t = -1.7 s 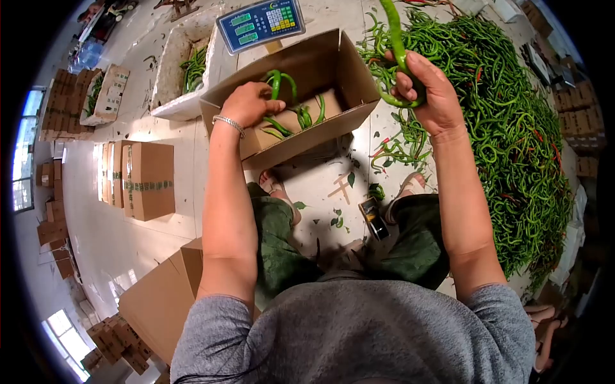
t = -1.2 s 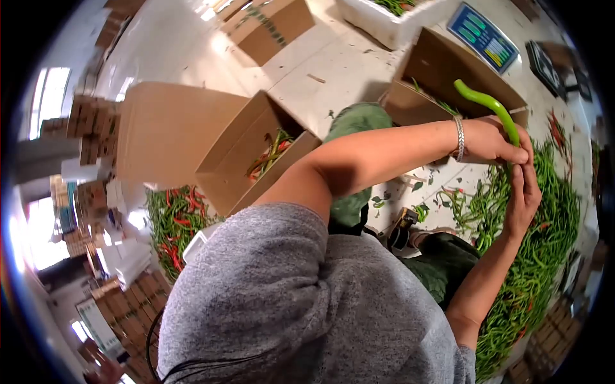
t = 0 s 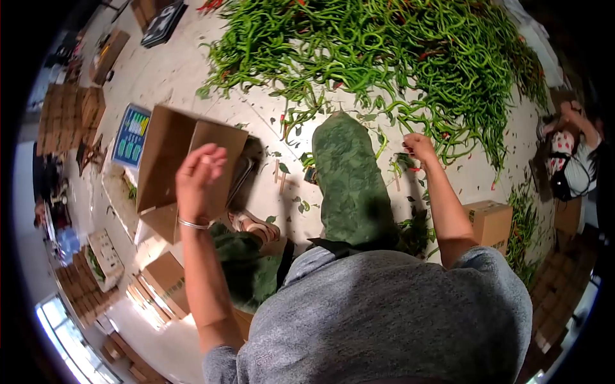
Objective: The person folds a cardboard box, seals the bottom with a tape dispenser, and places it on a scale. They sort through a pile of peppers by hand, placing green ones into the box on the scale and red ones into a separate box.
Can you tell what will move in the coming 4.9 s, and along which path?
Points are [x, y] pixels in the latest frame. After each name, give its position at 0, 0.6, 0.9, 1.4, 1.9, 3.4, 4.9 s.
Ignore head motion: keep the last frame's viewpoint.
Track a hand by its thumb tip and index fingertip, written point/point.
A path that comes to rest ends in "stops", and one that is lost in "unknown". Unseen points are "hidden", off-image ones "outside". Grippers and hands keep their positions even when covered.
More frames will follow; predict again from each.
tangled handful of green peppers: [370, 75] [370, 75] [354, 68] [335, 81] [360, 46] hidden hidden
left hand: [207, 156]/[212, 146] [302, 116]/[306, 117] [312, 109]/[315, 110] [312, 105]/[317, 106] [292, 111]/[296, 111] [279, 138]/[282, 138] [313, 88]/[314, 88]
right hand: [405, 140]/[404, 139] [372, 75]/[363, 70] [371, 71]/[368, 65] [347, 86]/[341, 78] [354, 51]/[347, 44] [365, 67]/[374, 64] [363, 110]/[368, 106]

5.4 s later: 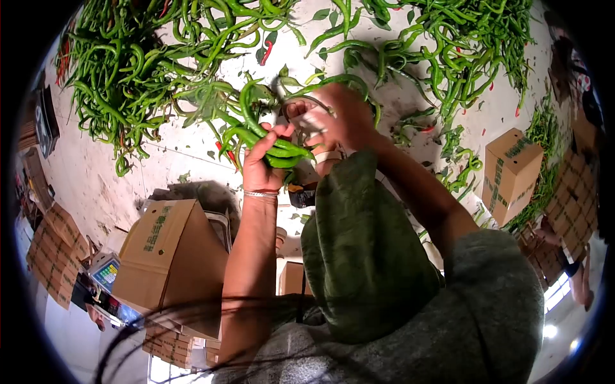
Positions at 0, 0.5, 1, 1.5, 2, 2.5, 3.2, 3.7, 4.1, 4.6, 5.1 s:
bunch of green peppers: [269, 146] [276, 139] [254, 128] [253, 142] [258, 140] [249, 152] [260, 153] [262, 146] [243, 146] [243, 161] [246, 154]
long yellow-green pepper: hidden hidden hidden hidden [393, 56] [362, 57] [355, 98] [283, 112] [251, 151] [246, 166] [239, 159]
wavy green pepper: hidden hidden hidden hidden hidden hidden [342, 47] [342, 47] [342, 47] [321, 55] [301, 65]
left hand: [271, 136]/[269, 125] [268, 130]/[279, 110] [238, 134]/[242, 115] [238, 146]/[241, 129] [240, 144]/[247, 125] [237, 158]/[240, 141] [269, 156]/[270, 137] [261, 148]/[270, 129] [240, 146]/[243, 130] [237, 166]/[239, 144] [262, 170]/[266, 137]
right hand: [312, 116]/[314, 99] [304, 145]/[299, 133] [405, 71]/[411, 49] [447, 61]/[465, 55] [334, 79]/[344, 52] [397, 56]/[392, 44] [380, 131]/[380, 133] [328, 152]/[322, 128] [331, 85]/[335, 75] [332, 58]/[332, 41] [339, 82]/[345, 62]

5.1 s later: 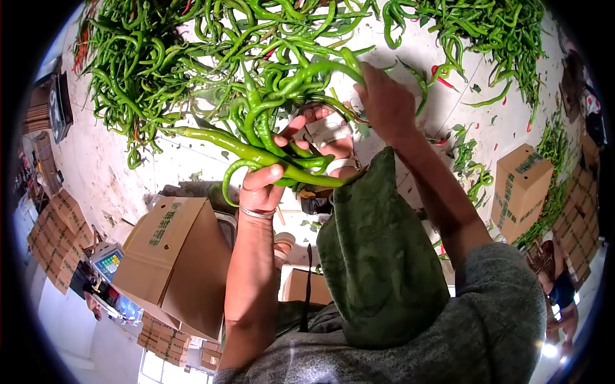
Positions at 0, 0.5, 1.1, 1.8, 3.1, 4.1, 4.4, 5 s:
bunch of green peppers: [264, 152] [245, 159] [132, 326] hidden hidden hidden hidden hidden
long yellow-green pepper: [258, 156] [231, 162] hidden hidden hidden hidden hidden hidden
wavy green pepper: [322, 69] [300, 117] hidden hidden hidden hidden hidden hidden
slender curved green pepper: [423, 91] [423, 91] [403, 87] [427, 56] hidden hidden hidden hidden
bundle of green peppers: hidden hidden hidden hidden [296, 137] [253, 161] [254, 163] [262, 158]
long thin green pepper: hidden hidden hidden hidden [362, 59] [358, 60] [349, 62] [284, 113]
left hand: [279, 169]/[285, 137] [254, 174]/[252, 141] [121, 315]/[116, 309] [153, 312]/[146, 308] [318, 148]/[326, 127] [248, 152]/[246, 123] [254, 155]/[251, 130] [258, 143]/[260, 122]
right hand: [359, 88]/[365, 69] [311, 156]/[298, 136] [413, 96]/[419, 97] [430, 69]/[438, 73] [322, 155]/[314, 141] [363, 69]/[347, 73] [358, 78]/[336, 76] [314, 145]/[319, 136]

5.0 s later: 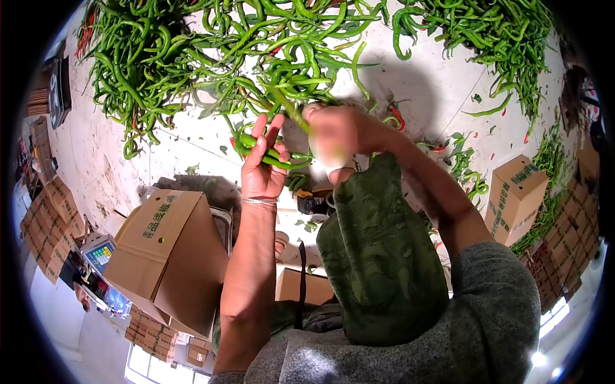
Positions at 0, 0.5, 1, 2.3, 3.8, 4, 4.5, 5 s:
bundle of green peppers: [264, 154] [262, 163] [264, 157] [254, 160] [265, 160] [265, 174] [262, 172] [253, 178]
straight green pepper: hidden hidden [276, 117] [265, 146] hidden hidden hidden hidden
hooked light green pepper: hidden hidden hidden [377, 62] [292, 155] [289, 168] [288, 165] [283, 170]
left hand: [262, 138]/[264, 117] [248, 153]/[252, 147] [262, 145]/[266, 127] [237, 151]/[242, 134] [263, 161]/[267, 139] [258, 170]/[261, 164] [251, 165]/[253, 151] [248, 182]/[243, 160]
right hand: [318, 144]/[323, 135] [354, 74]/[354, 65] [305, 130]/[298, 120] [395, 69]/[400, 63] [293, 146]/[288, 148] [309, 149]/[302, 138] [318, 90]/[322, 84] [281, 109]/[267, 93]

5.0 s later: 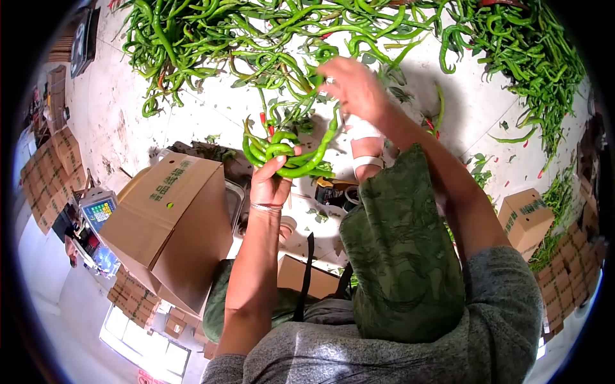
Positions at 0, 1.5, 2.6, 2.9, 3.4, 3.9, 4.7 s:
handful of long green peppers: hidden hidden [398, 45] [410, 69] [323, 130] [81, 318] hidden
left hand: [281, 159]/[278, 136] [160, 280]/[161, 270] [357, 106]/[347, 95] [313, 103]/[320, 99] [340, 124]/[335, 101] [66, 315]/[57, 294] [174, 270]/[171, 245]
right hand: [330, 92]/[320, 73] [368, 45]/[353, 41] [400, 63]/[385, 49] [414, 79]/[408, 77] [336, 143]/[340, 118] [387, 89]/[400, 90] [339, 56]/[344, 50]

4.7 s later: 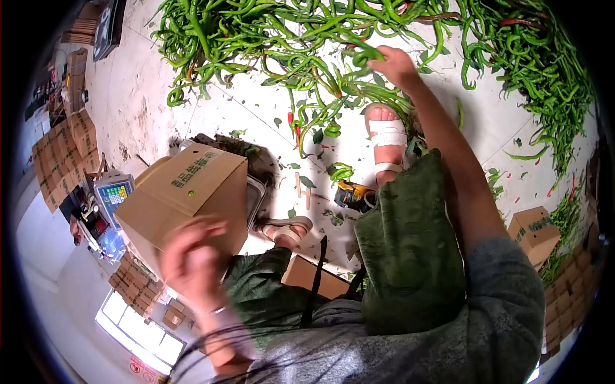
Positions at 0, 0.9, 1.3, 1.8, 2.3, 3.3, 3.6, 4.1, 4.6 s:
bunch of curly green peppers: [363, 54] [334, 145] [356, 133] [356, 120] [331, 134] [326, 153] [345, 156] [346, 123] [358, 120]
curled green pepper: hidden hidden hidden hidden hidden [352, 105] [348, 86] [314, 108] [322, 100]
left hand: [206, 252]/[204, 227] [322, 119]/[339, 111] [347, 101]/[369, 97] [362, 106]/[366, 102] [336, 121]/[339, 107] [319, 135]/[319, 133] [343, 147]/[347, 134] [347, 112]/[356, 97] [369, 120]/[380, 109]
right hand: [370, 65]/[374, 59] [435, 37]/[445, 40] [416, 108]/[410, 112] [430, 33]/[443, 26] [438, 64]/[437, 59] [378, 102]/[375, 86] [388, 113]/[388, 104] [390, 124]/[381, 108] [396, 50]/[379, 54]

